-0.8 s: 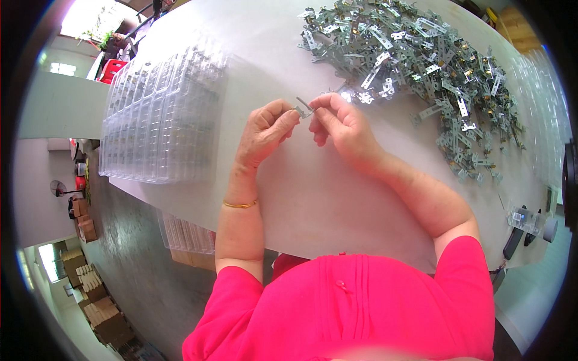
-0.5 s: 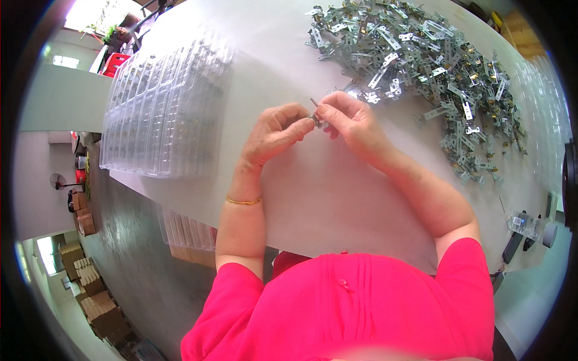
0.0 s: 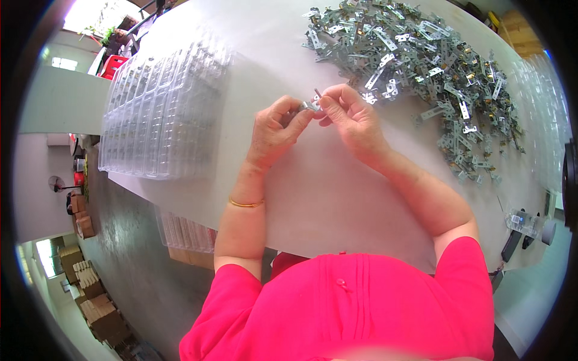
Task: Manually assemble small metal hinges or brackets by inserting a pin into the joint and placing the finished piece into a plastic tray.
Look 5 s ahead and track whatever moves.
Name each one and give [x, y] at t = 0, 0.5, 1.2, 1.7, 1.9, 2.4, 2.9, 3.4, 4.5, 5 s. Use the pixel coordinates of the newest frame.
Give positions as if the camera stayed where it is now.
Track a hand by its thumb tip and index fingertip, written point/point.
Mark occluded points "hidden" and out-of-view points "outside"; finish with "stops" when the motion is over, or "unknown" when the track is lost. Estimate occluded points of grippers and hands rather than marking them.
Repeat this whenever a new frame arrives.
flat metal hinge bracket: [307, 106] [320, 105] [308, 90] [315, 92] [310, 90] [312, 101] [318, 104] [296, 90] [288, 105] [288, 105]
thin metal pin: [319, 94] [330, 81] [314, 102] [316, 105] [312, 105] [326, 84] [327, 84] [326, 89] [323, 131] [329, 143]
left hand: [309, 114]/[304, 116] [307, 119]/[320, 115] [306, 113]/[305, 91] [310, 117]/[308, 94] [307, 115]/[304, 94] [298, 117]/[310, 111] [304, 117]/[304, 103] [290, 101]/[285, 96] [316, 118]/[315, 124] [325, 133]/[324, 137]
right hand: [323, 99]/[320, 103] [335, 87]/[332, 91] [323, 109]/[324, 107] [325, 111]/[327, 112] [321, 111]/[324, 110] [332, 92]/[331, 95] [333, 91]/[331, 93] [331, 95]/[328, 96] [356, 137]/[408, 102] [513, 326]/[545, 260]

